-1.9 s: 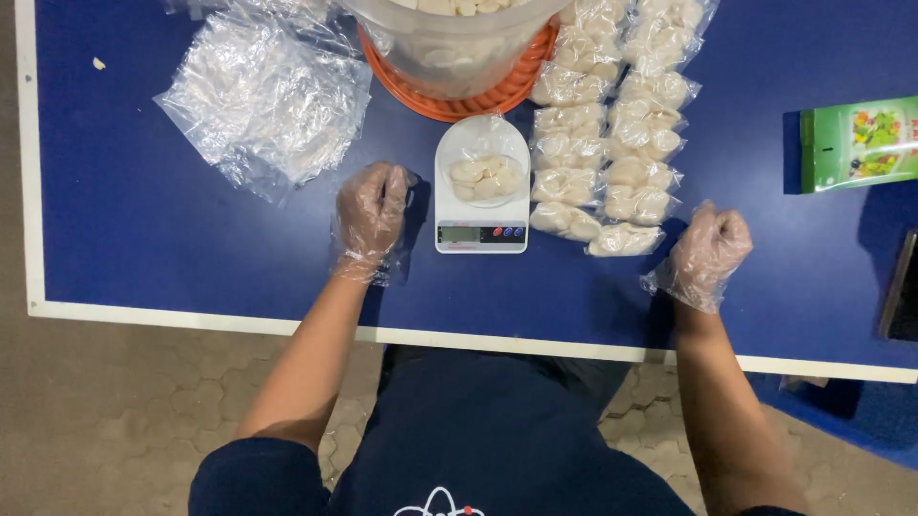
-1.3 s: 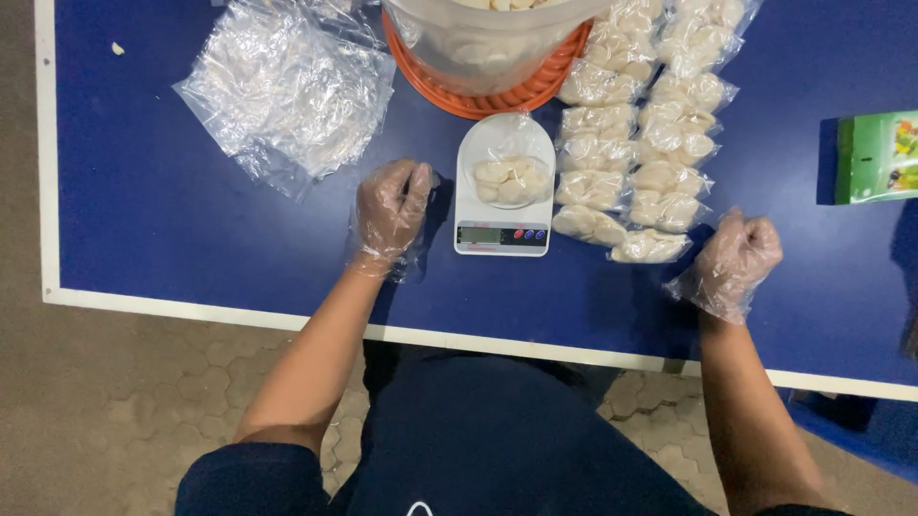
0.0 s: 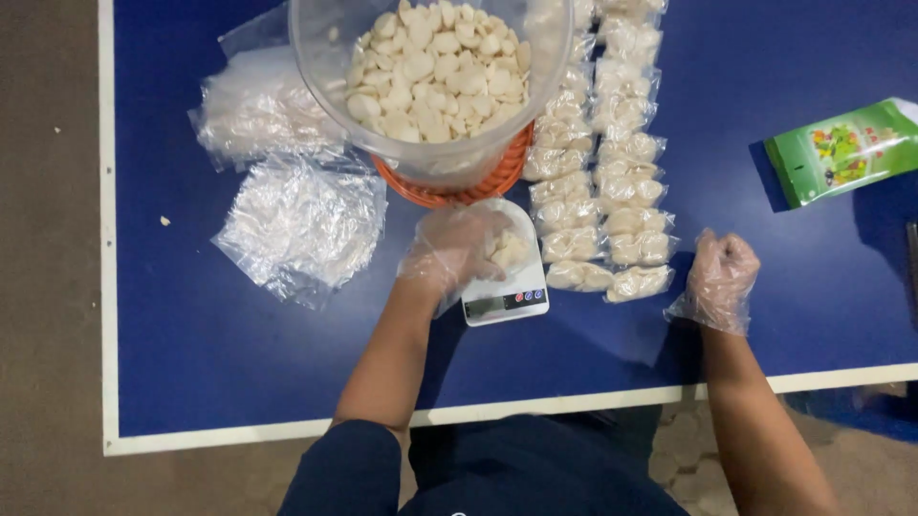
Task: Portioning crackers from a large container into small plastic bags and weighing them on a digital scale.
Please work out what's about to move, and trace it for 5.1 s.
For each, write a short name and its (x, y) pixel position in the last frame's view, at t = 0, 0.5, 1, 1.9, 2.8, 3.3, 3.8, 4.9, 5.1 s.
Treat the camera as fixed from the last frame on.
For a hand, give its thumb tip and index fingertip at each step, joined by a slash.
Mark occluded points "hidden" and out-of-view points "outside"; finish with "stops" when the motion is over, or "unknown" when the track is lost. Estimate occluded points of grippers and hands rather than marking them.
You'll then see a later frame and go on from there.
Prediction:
small clear plastic bag of crackers: (503, 249) (519, 217) (526, 236) (548, 239) (520, 208) (545, 227) (532, 232) (522, 228) (523, 228)
left hand: (502, 278)/(510, 229) (527, 257)/(518, 204) (505, 280)/(486, 224) (507, 264)/(505, 157) (515, 227)/(522, 184) (537, 238)/(556, 210) (519, 228)/(524, 218) (512, 227)/(519, 203) (507, 221)/(518, 202)
right hand: (712, 236)/(729, 271) (722, 231)/(724, 263) (812, 183)/(789, 196) (554, 218)/(564, 196) (596, 206)/(590, 212) (551, 239)/(558, 216) (535, 224)/(532, 210) (519, 236)/(519, 205) (543, 220)/(537, 212)

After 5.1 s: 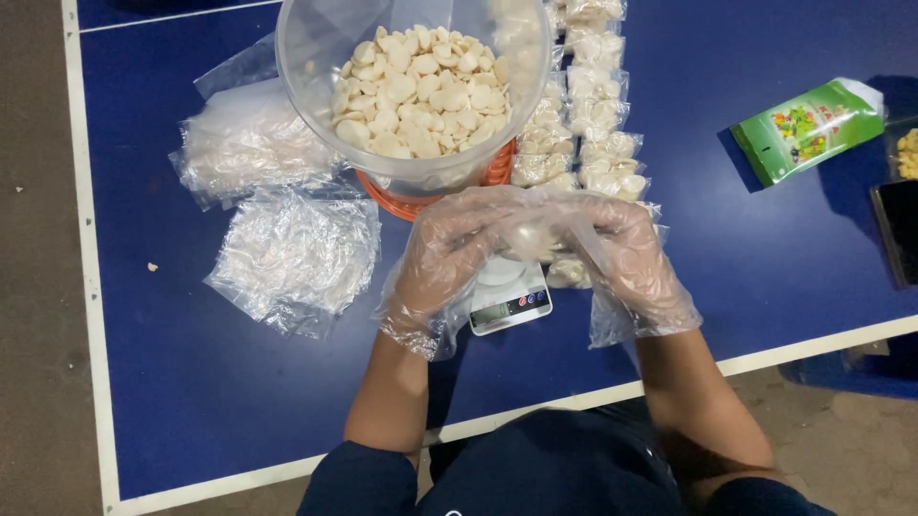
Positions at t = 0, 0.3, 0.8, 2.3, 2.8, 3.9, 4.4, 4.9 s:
small clear plastic bag of crackers: (531, 236) (538, 229) (539, 246) (535, 251) (524, 236) (529, 243) (524, 238) (507, 221)
left hand: (520, 231)/(528, 212) (513, 231)/(517, 211) (521, 233)/(532, 221) (505, 256)/(502, 237) (545, 281)/(531, 195) (538, 279)/(533, 201) (532, 274)/(523, 199) (513, 248)/(500, 178)
right hand: (551, 227)/(543, 220) (555, 212)/(583, 219) (546, 240)/(537, 210) (568, 248)/(555, 218) (547, 219)/(553, 215) (548, 242)/(565, 172) (574, 229)/(591, 206) (587, 246)/(613, 114)

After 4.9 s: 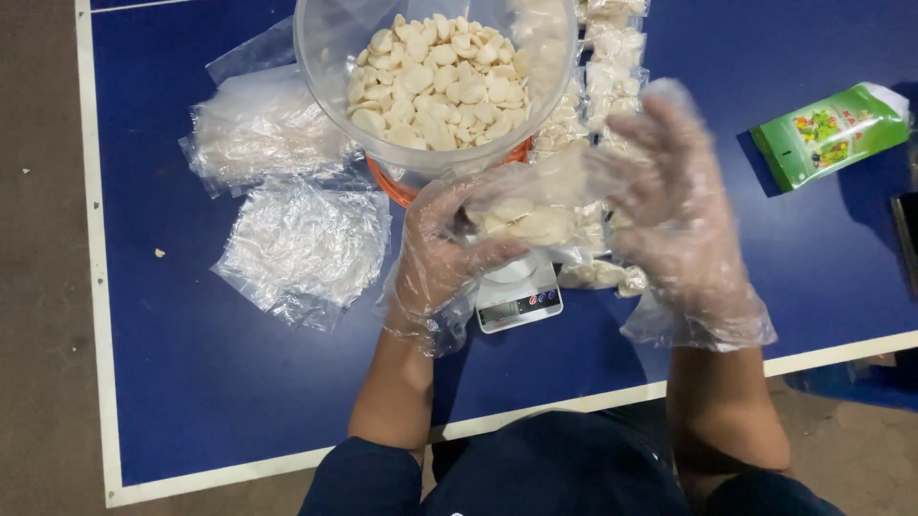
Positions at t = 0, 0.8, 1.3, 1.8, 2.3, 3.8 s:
small clear plastic bag of crackers: (525, 218) (542, 227) (530, 221) (532, 219) (551, 242) (597, 141)
left hand: (532, 246)/(518, 173) (556, 264)/(534, 175) (555, 254)/(533, 192) (550, 241)/(533, 189) (530, 228)/(530, 199) (543, 232)/(523, 165)
right hand: (610, 245)/(641, 109) (595, 198)/(602, 188) (556, 224)/(546, 211) (568, 202)/(549, 189) (533, 267)/(526, 228) (608, 152)/(604, 120)

